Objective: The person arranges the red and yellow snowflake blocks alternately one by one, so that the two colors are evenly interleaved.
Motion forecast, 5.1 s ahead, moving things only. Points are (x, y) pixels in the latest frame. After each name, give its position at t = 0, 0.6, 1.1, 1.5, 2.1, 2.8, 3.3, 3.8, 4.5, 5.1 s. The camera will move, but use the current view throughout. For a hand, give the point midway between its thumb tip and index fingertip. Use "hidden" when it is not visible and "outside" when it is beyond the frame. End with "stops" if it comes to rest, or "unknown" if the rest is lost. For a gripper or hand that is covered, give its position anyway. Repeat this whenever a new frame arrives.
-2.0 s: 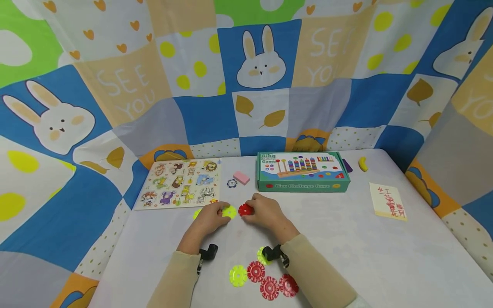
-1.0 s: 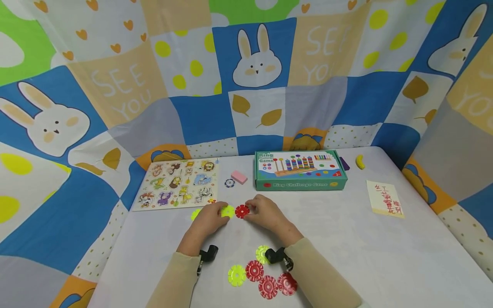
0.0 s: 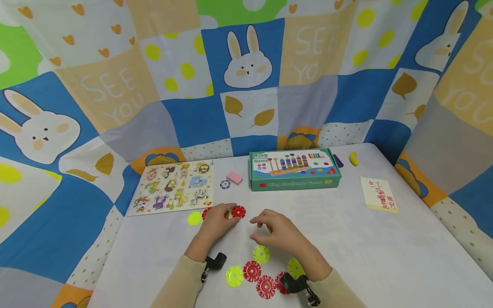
yellow snowflake block: (261, 254) (261, 254) (261, 253) (261, 253) (258, 254) (258, 250) (258, 231) (261, 208) (256, 209) (253, 210)
right hand: (251, 232) (259, 261) (260, 257) (260, 258) (256, 258) (256, 255) (257, 234) (260, 210) stops

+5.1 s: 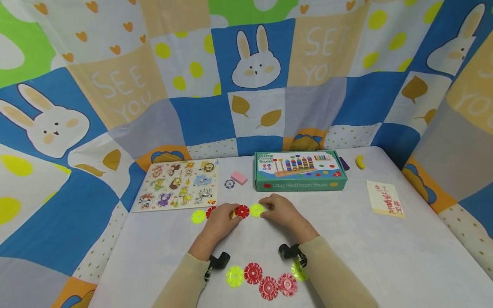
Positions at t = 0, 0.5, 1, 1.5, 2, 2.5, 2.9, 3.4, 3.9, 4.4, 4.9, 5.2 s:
red snowflake block: (287, 285) (287, 285) (287, 285) (287, 285) (287, 285) (287, 285) (287, 285) (288, 283) (284, 272) (284, 273) (279, 269) (279, 266)
left hand: (242, 213) (242, 213) (254, 209) (257, 210) stops
right hand: (260, 210) (261, 210) (262, 210) (264, 211) (270, 219) (276, 254) (282, 282) (285, 285) (283, 275) (284, 276) (280, 275) (279, 269)

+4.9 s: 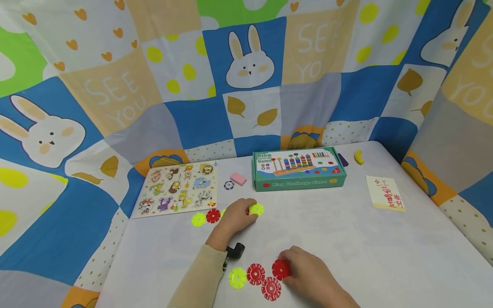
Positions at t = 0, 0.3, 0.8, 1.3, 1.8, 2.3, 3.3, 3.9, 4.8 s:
red snowflake block: (281, 269) (280, 266) (277, 238) (275, 212) (273, 205) (270, 208) stops
yellow snowflake block: (299, 267) (299, 267) (299, 267) (299, 267) (299, 267) (299, 267) (299, 267) (299, 267) (296, 257)
left hand: (258, 210) (258, 210) (258, 210) (258, 210) (258, 210) (258, 210) (269, 209) stops
right hand: (282, 275) (281, 269) (278, 242) (276, 216) (275, 208) (273, 210) (278, 205) (289, 221) (300, 261)

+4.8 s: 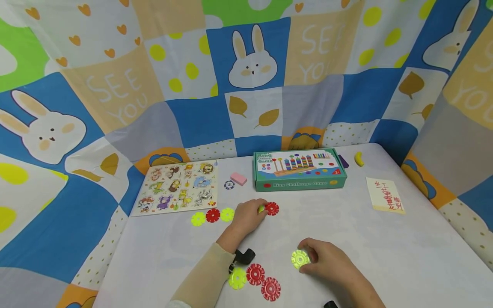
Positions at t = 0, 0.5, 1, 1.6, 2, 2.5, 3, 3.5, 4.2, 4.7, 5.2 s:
yellow snowflake block: (300, 258) (299, 259) (298, 254) (293, 221) (290, 203) (286, 207) stops
right hand: (300, 262) (298, 263) (298, 257) (293, 223) (291, 204) (288, 206) (287, 208) (287, 208) (291, 207) (273, 239) (254, 275)

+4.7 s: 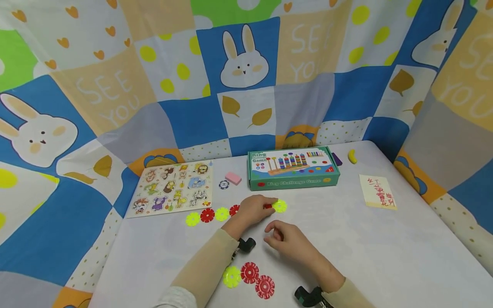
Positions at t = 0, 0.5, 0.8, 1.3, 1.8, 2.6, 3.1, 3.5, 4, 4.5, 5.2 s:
red snowflake block: (250, 272) (250, 272) (250, 271) (253, 270) (249, 266) (269, 223) (288, 199) (296, 202) stops
left hand: (278, 206) (278, 207) (278, 207) (278, 207) (278, 207) (277, 208) (278, 208) (278, 207) (278, 206) (278, 206) (293, 203)
right hand: (266, 238) (248, 274) (250, 273) (254, 273) (250, 270) (271, 223) (290, 199) (298, 200) (293, 202) (297, 202) (298, 202)

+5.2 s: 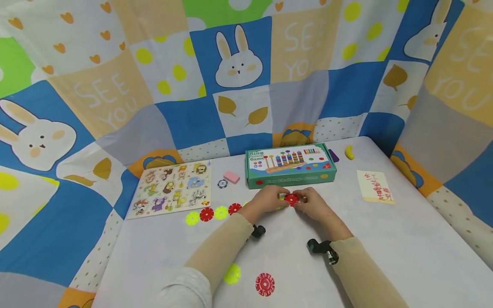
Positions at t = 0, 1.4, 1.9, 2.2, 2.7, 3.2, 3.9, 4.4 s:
yellow snowflake block: (232, 274) (232, 274) (239, 278) (236, 281) (234, 287) (231, 283) (250, 254) (273, 223)
right hand: (296, 199) (233, 278) (244, 278) (242, 280) (238, 288) (236, 281) (252, 249) (277, 221)

